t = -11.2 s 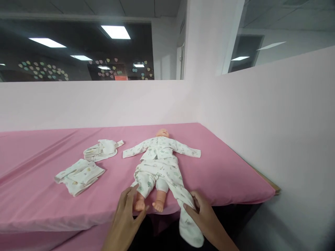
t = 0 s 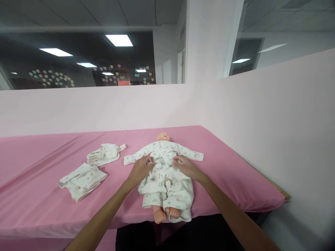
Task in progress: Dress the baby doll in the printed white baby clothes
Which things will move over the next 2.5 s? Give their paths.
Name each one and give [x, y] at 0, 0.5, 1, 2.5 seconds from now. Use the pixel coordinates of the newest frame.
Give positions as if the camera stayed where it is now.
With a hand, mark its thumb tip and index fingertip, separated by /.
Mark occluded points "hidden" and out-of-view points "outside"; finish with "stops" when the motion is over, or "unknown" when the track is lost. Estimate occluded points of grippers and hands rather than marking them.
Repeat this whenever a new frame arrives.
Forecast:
printed white baby pants: [166, 183] [166, 182] [167, 184] [166, 172]
left hand: [155, 162]/[150, 165] [148, 160]/[150, 158] unknown
right hand: [173, 162]/[171, 160] [177, 162]/[180, 165] [178, 148]/[179, 150] [175, 147]/[175, 150]

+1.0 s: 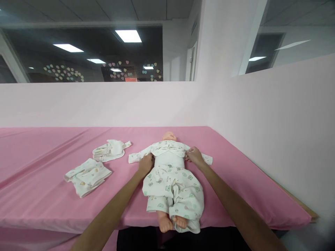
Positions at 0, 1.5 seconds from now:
printed white baby pants: [172, 187] [172, 174]

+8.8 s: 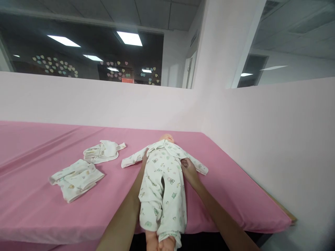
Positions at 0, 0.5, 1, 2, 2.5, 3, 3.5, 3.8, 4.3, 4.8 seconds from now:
printed white baby pants: [163, 185] [168, 184] [172, 194] stops
printed white baby shirt: [165, 148] [165, 148] [166, 151] [165, 155] [165, 153] [164, 156] [163, 158] stops
right hand: [180, 160]/[179, 160] [183, 159]/[184, 163] [189, 158]/[185, 159] [182, 168]/[179, 164] [168, 168]/[163, 162] [168, 169]/[164, 164] [182, 173]/[178, 166] [182, 173]/[183, 179] [172, 170]/[169, 173] [179, 159]/[176, 163]

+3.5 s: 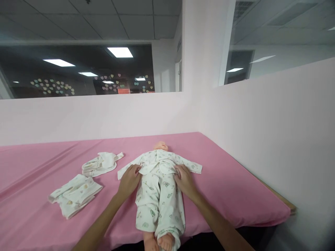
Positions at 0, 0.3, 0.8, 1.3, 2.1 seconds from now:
left hand: [140, 170]/[142, 169] [142, 182]/[143, 184] [148, 174]/[150, 175] [146, 162]/[148, 166] [162, 150]/[159, 149]
right hand: [178, 174]/[173, 168] [177, 175]/[179, 181] [166, 173]/[164, 177] [173, 161]/[171, 166] [172, 163]/[173, 167]

